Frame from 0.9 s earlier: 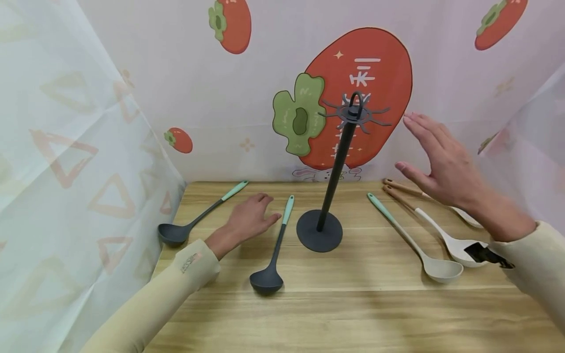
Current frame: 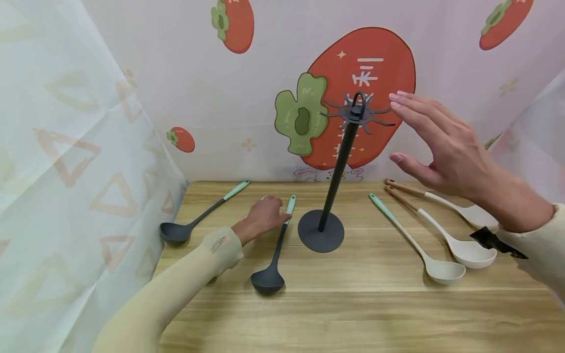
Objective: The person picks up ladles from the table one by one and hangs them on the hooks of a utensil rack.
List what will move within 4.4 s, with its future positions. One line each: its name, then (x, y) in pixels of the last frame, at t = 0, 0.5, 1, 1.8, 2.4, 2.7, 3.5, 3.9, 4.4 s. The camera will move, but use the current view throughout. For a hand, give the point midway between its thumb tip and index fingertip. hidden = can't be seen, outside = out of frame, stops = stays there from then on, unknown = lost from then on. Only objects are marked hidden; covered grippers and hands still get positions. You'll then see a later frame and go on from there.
right hand: (389, 131) (382, 135) (374, 140) (370, 142) stops

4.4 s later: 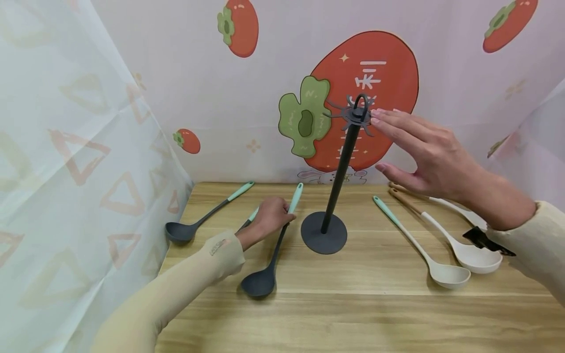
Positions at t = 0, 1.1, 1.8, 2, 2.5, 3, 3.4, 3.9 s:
dark ladle with mint handle: (278, 245) (269, 248) (269, 249) (269, 249) (267, 251) (266, 252) (264, 246) (264, 226)
left hand: (287, 220) (280, 222) (279, 224) (279, 224) (277, 226) (276, 228) (272, 223) (273, 205)
right hand: (372, 145) (368, 137) (366, 131) (366, 130) (365, 128) (365, 127) stops

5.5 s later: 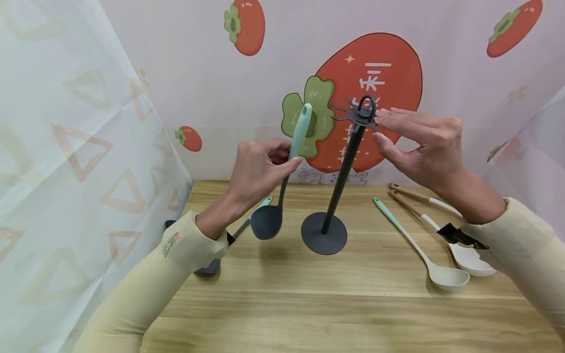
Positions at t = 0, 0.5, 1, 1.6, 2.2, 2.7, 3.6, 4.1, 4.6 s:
dark ladle with mint handle: (285, 178) (293, 174) (298, 176) (301, 177) (305, 179) (312, 179) (316, 178) stops
left hand: (296, 155) (306, 152) (313, 156) (316, 159) (320, 163) (325, 162) (328, 161) stops

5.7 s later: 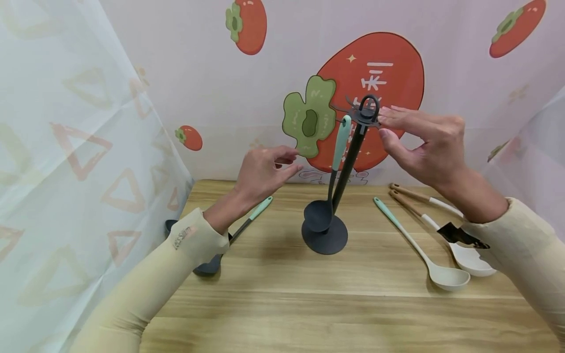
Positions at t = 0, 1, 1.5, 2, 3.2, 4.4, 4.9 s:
left hand: (296, 161) (271, 166) (260, 174) (251, 180) (251, 194) (252, 208) (252, 212)

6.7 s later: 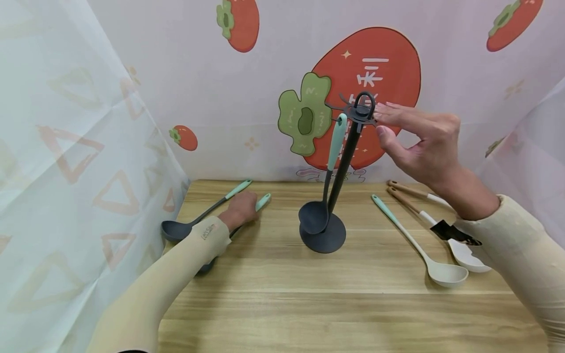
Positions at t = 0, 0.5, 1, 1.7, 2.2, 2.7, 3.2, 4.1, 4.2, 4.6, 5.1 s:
dark ladle with mint handle: (233, 232) (232, 233) (231, 232) (227, 233) (225, 234) (224, 236) (223, 237) (219, 236) (219, 236) (222, 234) (227, 225)
left hand: (248, 214) (249, 214) (248, 212) (244, 213) (240, 213) (240, 213) (238, 214) (232, 211) (233, 210) (233, 208) (237, 199)

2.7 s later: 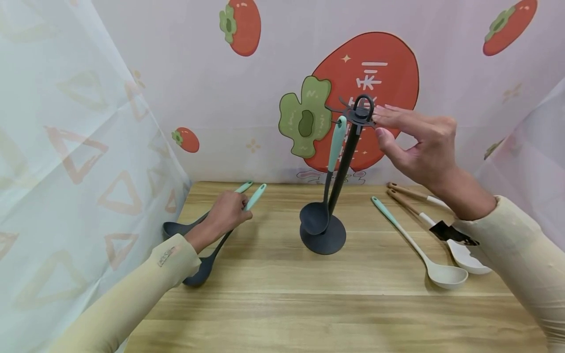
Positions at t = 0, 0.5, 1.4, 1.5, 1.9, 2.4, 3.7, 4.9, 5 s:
dark ladle with mint handle: (225, 236) (224, 237) (220, 237) (220, 236) (223, 234) (228, 225) (254, 196) (278, 175) (278, 175)
left hand: (241, 214) (239, 215) (234, 212) (234, 211) (234, 209) (238, 199) (260, 172) (287, 151) (289, 150)

